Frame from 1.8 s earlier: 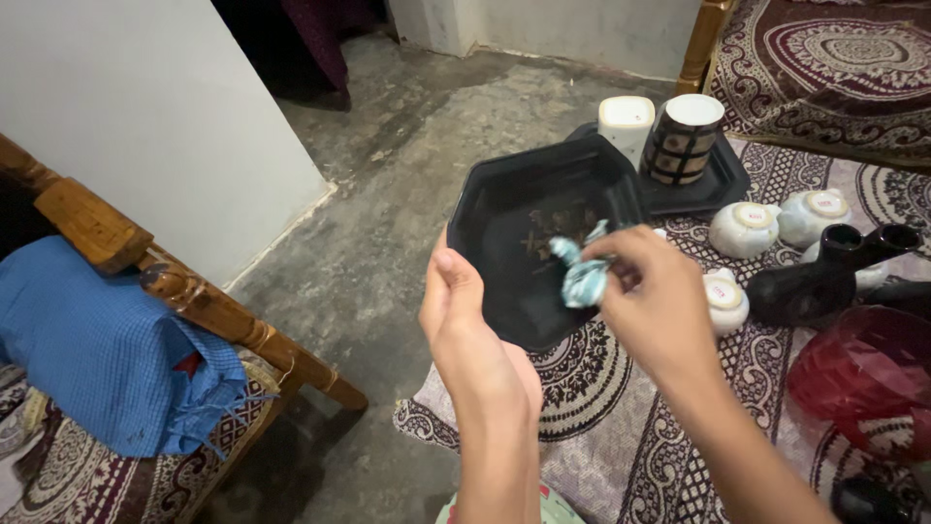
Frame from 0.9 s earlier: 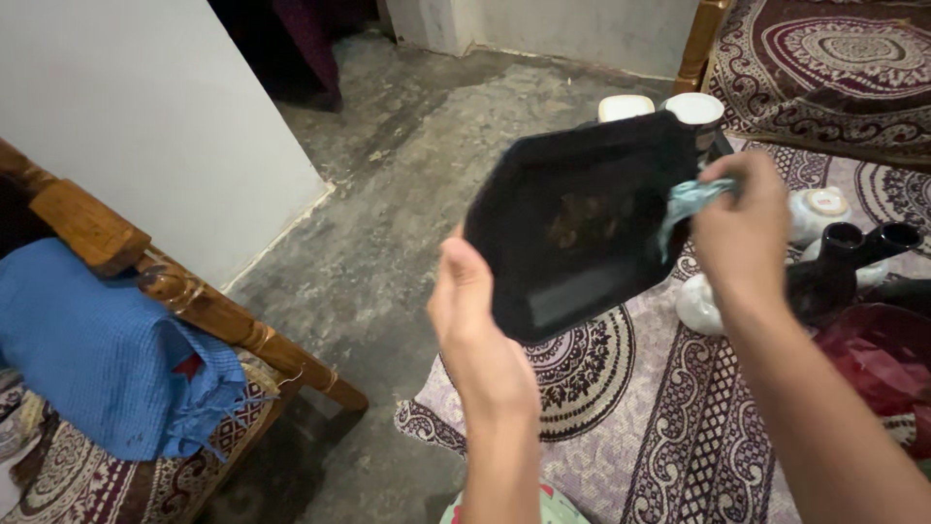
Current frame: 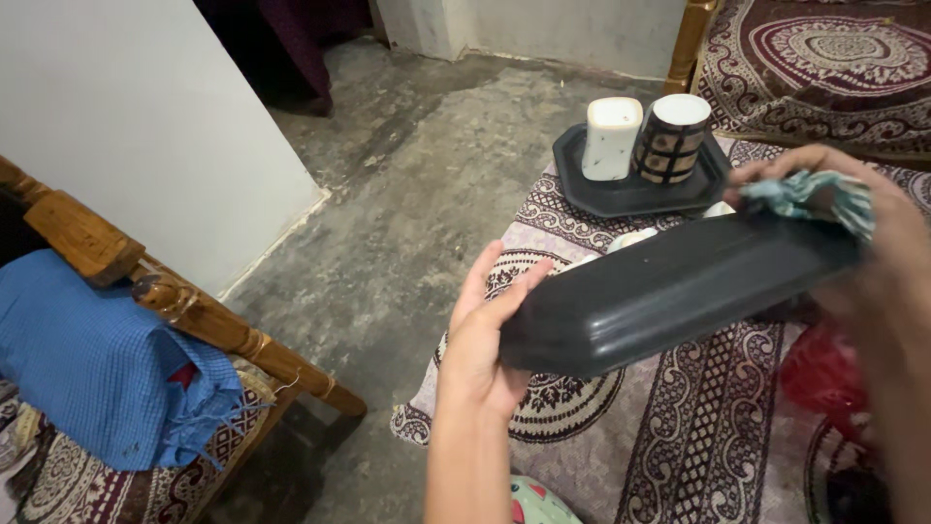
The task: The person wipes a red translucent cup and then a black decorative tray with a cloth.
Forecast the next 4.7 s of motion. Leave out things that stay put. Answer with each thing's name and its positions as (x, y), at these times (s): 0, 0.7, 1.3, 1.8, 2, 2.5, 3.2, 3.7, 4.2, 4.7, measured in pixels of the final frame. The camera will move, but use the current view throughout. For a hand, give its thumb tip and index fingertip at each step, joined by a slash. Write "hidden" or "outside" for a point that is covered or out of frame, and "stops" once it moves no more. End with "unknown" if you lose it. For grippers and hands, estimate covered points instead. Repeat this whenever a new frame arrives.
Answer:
black octagonal tray with floral print: (676, 288) (664, 267) (605, 276) (601, 247) (596, 259) (589, 233) (576, 249) (542, 188) (532, 220) (498, 208)
small teal and white cloth: (812, 198) (609, 271) (580, 218) (567, 191) (563, 180) (534, 207) (507, 200) (488, 196) (511, 91) (515, 192)
left hand: (521, 283)/(499, 242) (548, 265)/(514, 204) (533, 256)/(531, 202) (524, 251)/(517, 203) (544, 250)/(528, 194) (522, 253)/(506, 192) (514, 268)/(509, 253) (471, 266)/(479, 243) (463, 269)/(477, 245) (450, 275)/(458, 256)
right hand: (816, 154)/(787, 166) (621, 248)/(573, 197) (601, 185)/(565, 112) (521, 232)/(503, 175) (577, 178)/(569, 134) (543, 211)/(522, 160) (598, 104)/(604, 99) (460, 254)/(433, 193) (521, 89)/(511, 33) (517, 210)/(518, 135)

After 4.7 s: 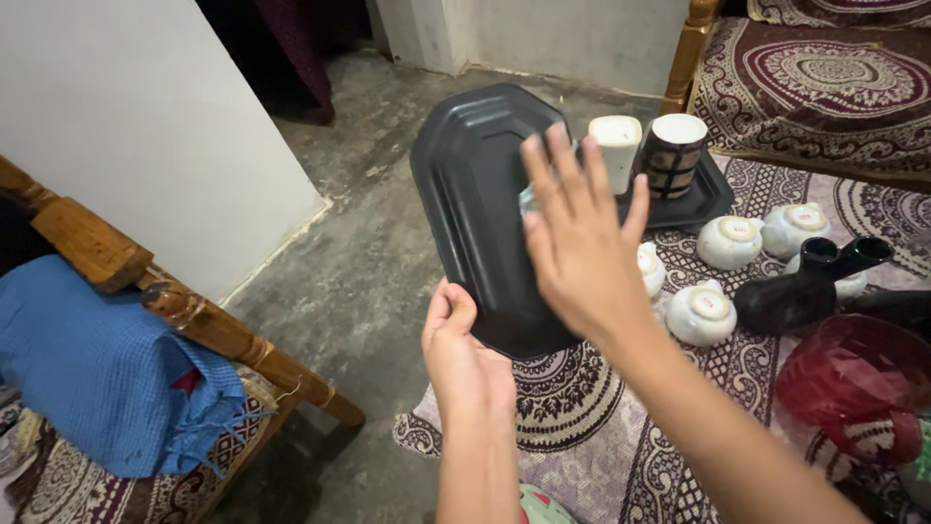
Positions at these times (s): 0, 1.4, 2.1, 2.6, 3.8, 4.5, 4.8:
black octagonal tray with floral print: (509, 218) (563, 247) (536, 238) (561, 253) (541, 243) (513, 234) (527, 236)
small teal and white cloth: (528, 202) hidden hidden (540, 149) (536, 352) (579, 326) (601, 248)
left hand: (461, 283)/(469, 264) (492, 292)/(500, 270) (478, 299)/(485, 280) (497, 294)/(510, 273) (485, 297)/(488, 291) (463, 292)/(475, 270) (476, 296)/(487, 276)
right hand: (530, 219)/(532, 148) (615, 101)/(614, 52) (512, 308)/(483, 239) (559, 171)/(543, 147) (566, 392)/(545, 363) (604, 354)/(585, 333) (616, 268)/(604, 252)

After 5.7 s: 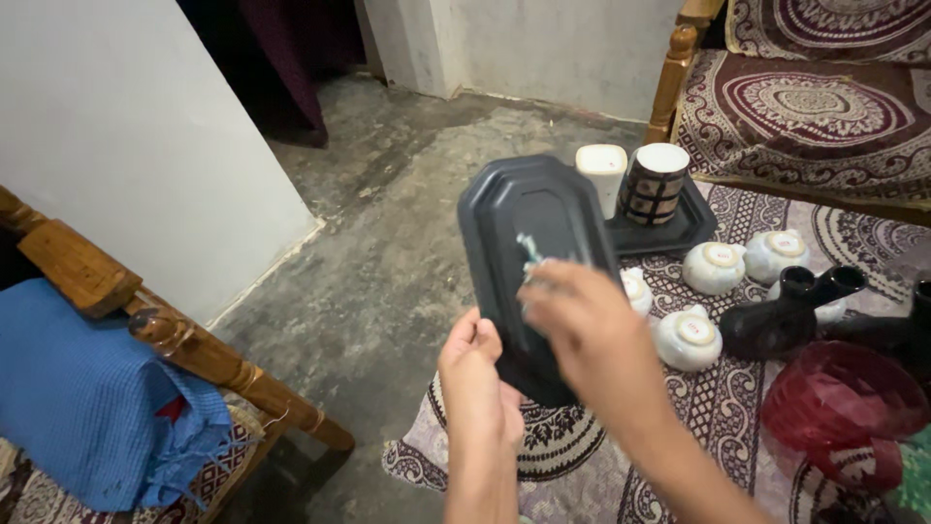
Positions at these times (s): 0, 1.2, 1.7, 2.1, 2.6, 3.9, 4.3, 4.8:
black octagonal tray with floral print: (538, 269) (544, 276) (569, 282) (568, 299) (533, 277) (521, 262) (523, 262) (529, 291)
small teal and white cloth: (531, 259) (533, 344) (482, 282) (536, 193) (584, 245) (500, 316) (494, 313) (503, 269)
left hand: (485, 315)/(500, 296) (486, 318)/(499, 297) (503, 324)/(514, 296) (506, 320)/(525, 304) (476, 317)/(492, 293) (468, 302)/(499, 299) (470, 302)/(501, 299) (485, 294)/(517, 312)
right hand: (546, 314)/(534, 294) (565, 388)/(541, 365) (524, 331)/(489, 303) (569, 216)/(542, 186) (601, 280)/(584, 247) (511, 334)/(508, 296) (508, 353)/(497, 326) (527, 276)/(520, 260)

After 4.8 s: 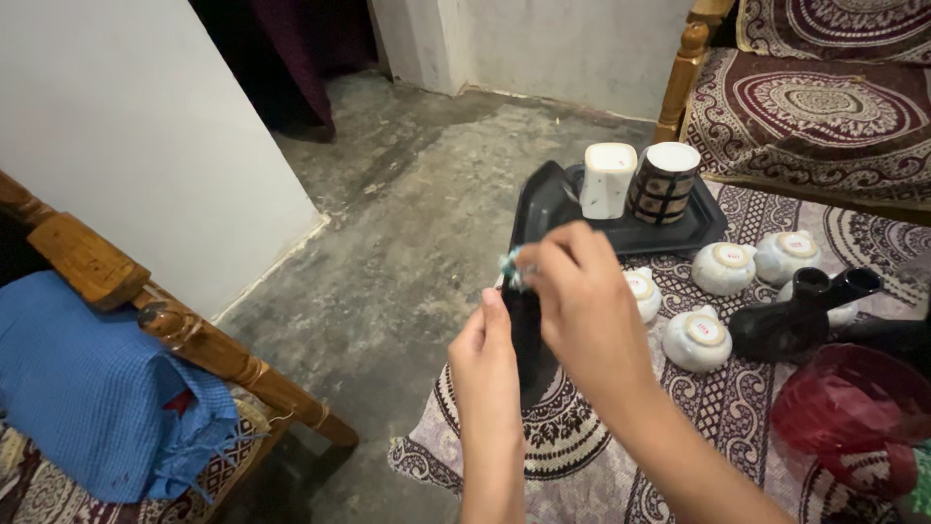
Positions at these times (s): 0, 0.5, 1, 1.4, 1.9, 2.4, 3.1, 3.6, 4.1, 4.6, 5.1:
black octagonal tray with floral print: (535, 291) (545, 289) (524, 280) (529, 280) (536, 288) (549, 279) (524, 277) (524, 282) (541, 300) (556, 303) (549, 301)
small teal and white cloth: (511, 269) (581, 195) (596, 289) (518, 326) (522, 358) (506, 340) (576, 390) (530, 335) (538, 256) (566, 228) (591, 203)
left hand: (491, 294)/(523, 312) (488, 299)/(508, 311) (455, 307)/(468, 299) (462, 309)/(478, 295) (471, 314)/(487, 302) (480, 308)/(501, 305) (453, 308)/(486, 303) (461, 313)/(484, 307) (481, 313)/(508, 326) (490, 312)/(501, 332) (477, 313)/(501, 328)
right hand: (534, 276)/(527, 260) (585, 195)/(580, 177) (596, 291)/(595, 271) (546, 347)/(534, 327) (556, 382)/(536, 357) (521, 349)/(509, 324) (612, 408)/(581, 390) (558, 344)/(540, 322) (541, 262)/(542, 237) (503, 283)/(501, 269) (588, 196)/(598, 187)

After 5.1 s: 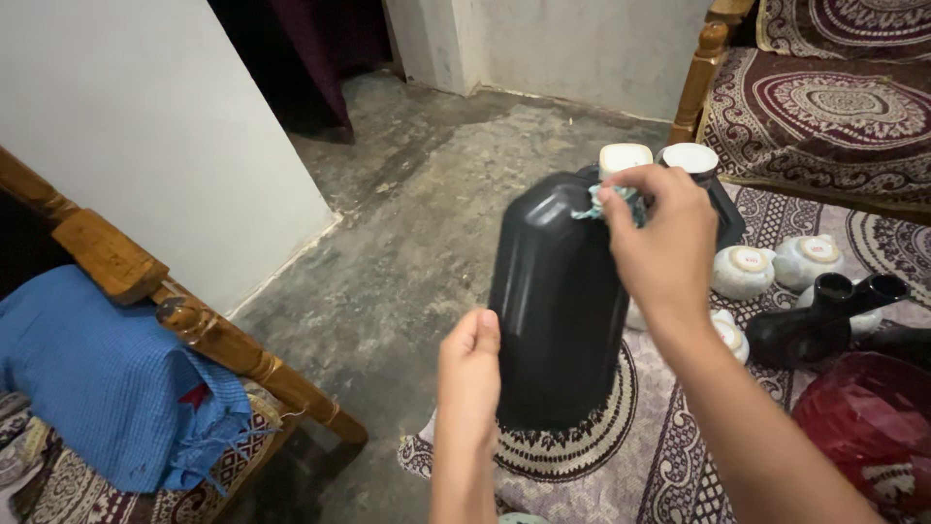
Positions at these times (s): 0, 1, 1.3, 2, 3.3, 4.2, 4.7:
black octagonal tray with floral print: (561, 301) (558, 301) (558, 309) (541, 290) (543, 284) (513, 282) (529, 276)
small teal and white cloth: (607, 204) (635, 260) (564, 213) (511, 343) (558, 318) (598, 318) (560, 329)
left hand: (488, 312)/(513, 328) (483, 312)/(510, 328) (494, 314)/(509, 339) (461, 307)/(501, 319) (457, 309)/(494, 315) (439, 312)/(469, 302) (462, 314)/(493, 305)
right hand: (603, 196)/(613, 187) (637, 245)/(638, 227) (570, 231)/(558, 208) (538, 401)/(501, 360) (560, 384)/(520, 330) (589, 378)/(597, 316) (568, 418)/(550, 340)

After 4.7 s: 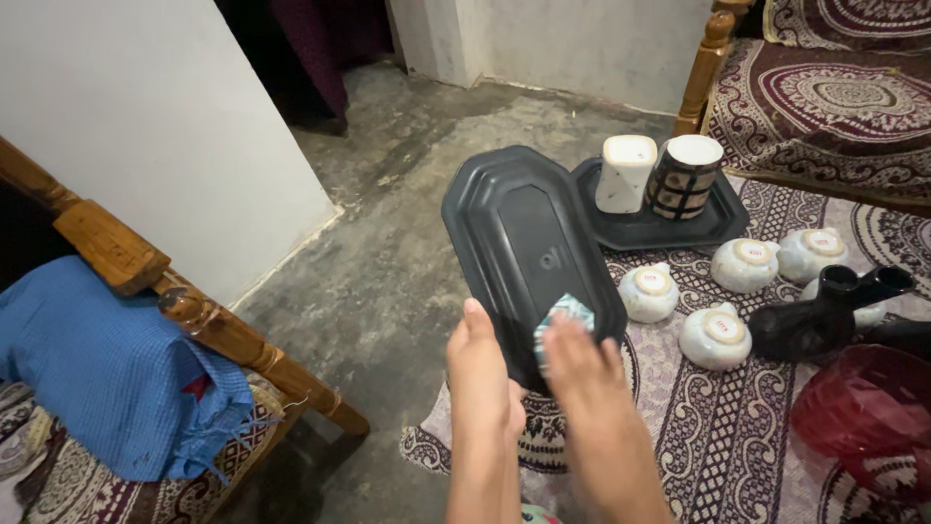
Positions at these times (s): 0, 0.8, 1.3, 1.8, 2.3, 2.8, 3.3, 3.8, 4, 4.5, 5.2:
black octagonal tray with floral print: (532, 268) (531, 272) (548, 266) (567, 321) (567, 284) (593, 338) (608, 345) (583, 343) (572, 335) (589, 337) (574, 345)
small teal and white cloth: (563, 320) (551, 359) (532, 289) (557, 253) (679, 246) (724, 292) (740, 278) (566, 321) (502, 330) (499, 237) (476, 352)
left hand: (464, 306)/(496, 297) (461, 309)/(498, 306) (479, 298)/(505, 325) (516, 300)/(516, 304) (458, 304)/(472, 330) (465, 326)/(431, 319) (469, 318)/(470, 305) (448, 298)/(459, 269) (436, 302)/(447, 272) (447, 303)/(472, 269) (445, 321)/(443, 287)
right hand: (571, 410)/(554, 332) (578, 387)/(552, 359) (547, 294)/(536, 266) (579, 246)/(569, 226) (665, 244)/(675, 221) (730, 272)/(726, 271) (740, 248)/(734, 263) (574, 322)/(569, 296) (521, 342)/(519, 319) (507, 298)/(490, 247) (485, 378)/(483, 371)

